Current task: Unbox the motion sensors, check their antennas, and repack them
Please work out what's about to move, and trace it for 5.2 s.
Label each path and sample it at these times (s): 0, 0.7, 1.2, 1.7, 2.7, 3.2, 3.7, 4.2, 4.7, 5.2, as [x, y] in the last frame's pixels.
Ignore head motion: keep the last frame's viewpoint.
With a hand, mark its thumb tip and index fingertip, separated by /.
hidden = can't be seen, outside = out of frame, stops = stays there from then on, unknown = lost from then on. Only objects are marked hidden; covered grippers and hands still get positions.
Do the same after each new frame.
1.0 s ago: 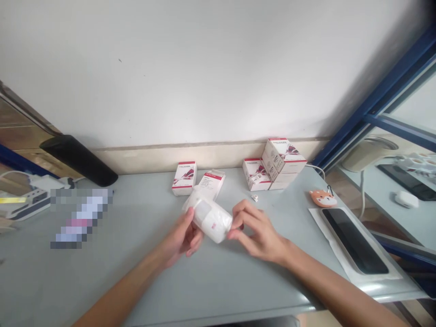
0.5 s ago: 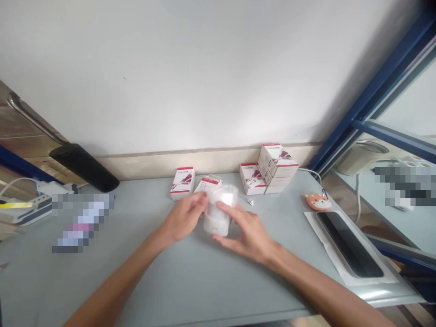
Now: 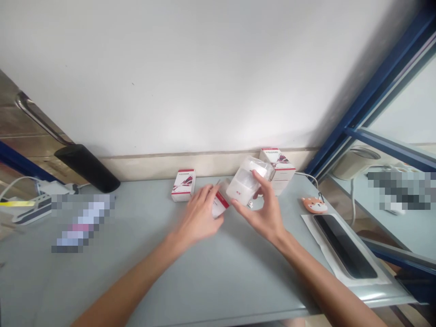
white motion sensor in clear bag: [247, 183] [206, 207] hidden hidden hidden hidden hidden hidden [204, 224] [207, 225]
red and white sensor box: [217, 202] [203, 218] [207, 217] [206, 218] [209, 218] [209, 217] [207, 219] [209, 225] stops
small white ball-joint mount: [250, 204] [250, 204] [250, 204] [250, 204] [250, 204] [250, 204] [250, 204] [250, 205] [251, 205] [209, 223]
left hand: [219, 210]/[221, 187] [219, 224]/[192, 195] [219, 226]/[204, 214] [222, 230]/[202, 210] [211, 222]/[208, 212] [210, 219]/[204, 208] [207, 223]/[207, 211] [214, 229]/[201, 212] [210, 231]/[199, 220] unknown
right hand: [234, 202]/[250, 173] [218, 216]/[216, 198] [223, 216]/[226, 202] [217, 225]/[214, 218] [222, 223]/[216, 218] [217, 221]/[212, 208] [217, 223]/[219, 221] [225, 207]/[225, 207] [253, 205]/[252, 203] [212, 227]/[204, 223]

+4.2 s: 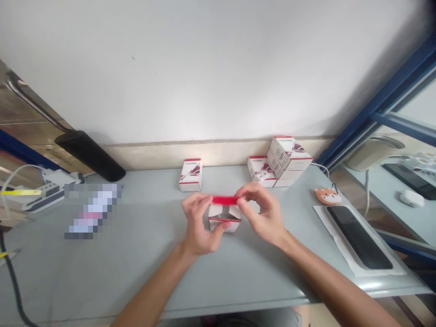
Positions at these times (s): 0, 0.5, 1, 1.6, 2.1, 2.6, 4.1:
red and white sensor box: [224, 216] [221, 216] [222, 215] [224, 214] [224, 213] [224, 213] [218, 210]
small white ball-joint mount: [259, 194] [260, 195] [222, 214] hidden hidden hidden hidden
left hand: [227, 219]/[215, 202] [223, 222]/[212, 211] unknown
right hand: [240, 197]/[239, 197] [263, 195]/[262, 194] [228, 218]/[219, 215] [247, 215]/[230, 212] [235, 205]/[237, 208] [263, 181]/[260, 173] [231, 207]/[225, 207]

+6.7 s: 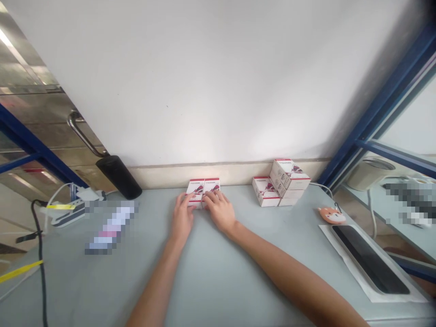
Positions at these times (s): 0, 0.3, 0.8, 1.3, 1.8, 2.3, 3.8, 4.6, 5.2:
red and white sensor box: [266, 191] [266, 191] [246, 196] [240, 206] [253, 221] [241, 219] [242, 214] stops
left hand: [189, 206]/[196, 195] [203, 206]/[208, 195] [233, 209]/[239, 204] [247, 218]/[231, 193] [249, 231]/[255, 227] [245, 223]/[247, 218] [246, 218]/[238, 215] [245, 218]/[239, 212] [247, 218]/[252, 209]
right hand: [207, 205]/[202, 201] [227, 197]/[223, 189] [245, 202]/[248, 196] [250, 205]/[245, 192] [253, 192]/[250, 198] [252, 211]/[246, 208] [260, 195]/[255, 191] [260, 204]/[256, 199] [255, 201]/[252, 198]

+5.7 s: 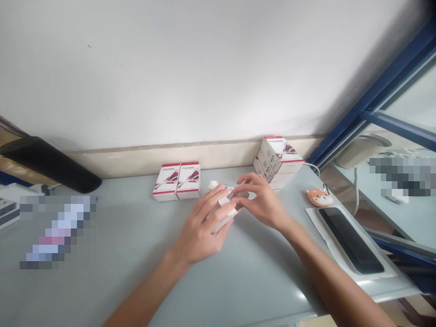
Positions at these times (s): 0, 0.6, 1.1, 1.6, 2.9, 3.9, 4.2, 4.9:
red and white sensor box: [225, 209] [223, 198] [228, 167] [232, 175] [221, 176] stops
white motion sensor with antenna: hidden [239, 189] [295, 173] [280, 174] [201, 203] [219, 214] [234, 240] [231, 238]
clear plastic bag: hidden [239, 185] [311, 169] [288, 169] [220, 170] stops
left hand: [227, 217]/[236, 206] [227, 215]/[211, 180] [221, 176]/[236, 159] [222, 183]/[238, 170] [197, 205]/[206, 191] [211, 210]/[230, 205] [226, 234]/[245, 225] [220, 230]/[242, 233]
right hand: [232, 197]/[232, 198] [253, 181]/[251, 183] [363, 165]/[344, 168] [331, 161]/[318, 166] [234, 165]/[239, 165] [236, 180]/[231, 185] [316, 147]/[306, 153] unknown

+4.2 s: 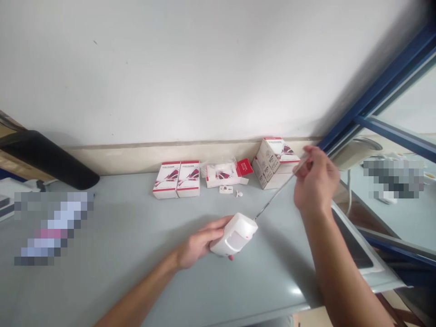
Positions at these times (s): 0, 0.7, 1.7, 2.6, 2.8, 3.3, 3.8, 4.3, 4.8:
white motion sensor with antenna: [234, 236] [231, 235] [232, 236] [220, 225] [211, 211] [189, 194] [197, 199] [204, 203] [207, 202]
clear plastic bag: [217, 169] [217, 169] [217, 169] [217, 169] [217, 169] [208, 166] [217, 175] [227, 183] [218, 178]
left hand: [227, 231]/[245, 222] [220, 226]/[241, 230] [222, 229]/[242, 230] [209, 217]/[229, 216] [199, 208]/[218, 204] [183, 190]/[192, 180] [191, 194]/[202, 185] [201, 204]/[208, 188] [208, 214]/[209, 191]

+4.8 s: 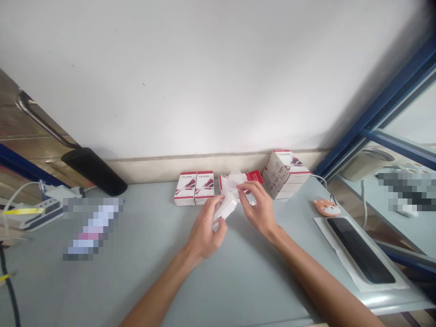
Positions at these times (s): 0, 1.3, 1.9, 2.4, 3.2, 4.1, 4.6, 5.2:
white motion sensor with antenna: [224, 208] [221, 211] [232, 201] [232, 204] [233, 206] [236, 210] stops
clear plastic bag: [233, 186] [226, 187] [234, 188] [237, 197] [236, 199] [240, 206] stops
left hand: [226, 219]/[226, 198] [216, 203]/[221, 199] [226, 206]/[227, 201] [227, 211]/[225, 198] [233, 218]/[221, 198] [236, 220]/[233, 204] [240, 227]/[233, 206] [244, 231]/[238, 210]
right hand: [243, 192]/[237, 190] [232, 207]/[225, 207] [239, 205]/[240, 196] [236, 217]/[236, 204] [243, 207]/[241, 204] [247, 213]/[241, 201] [243, 217]/[236, 209] [244, 228]/[238, 218]

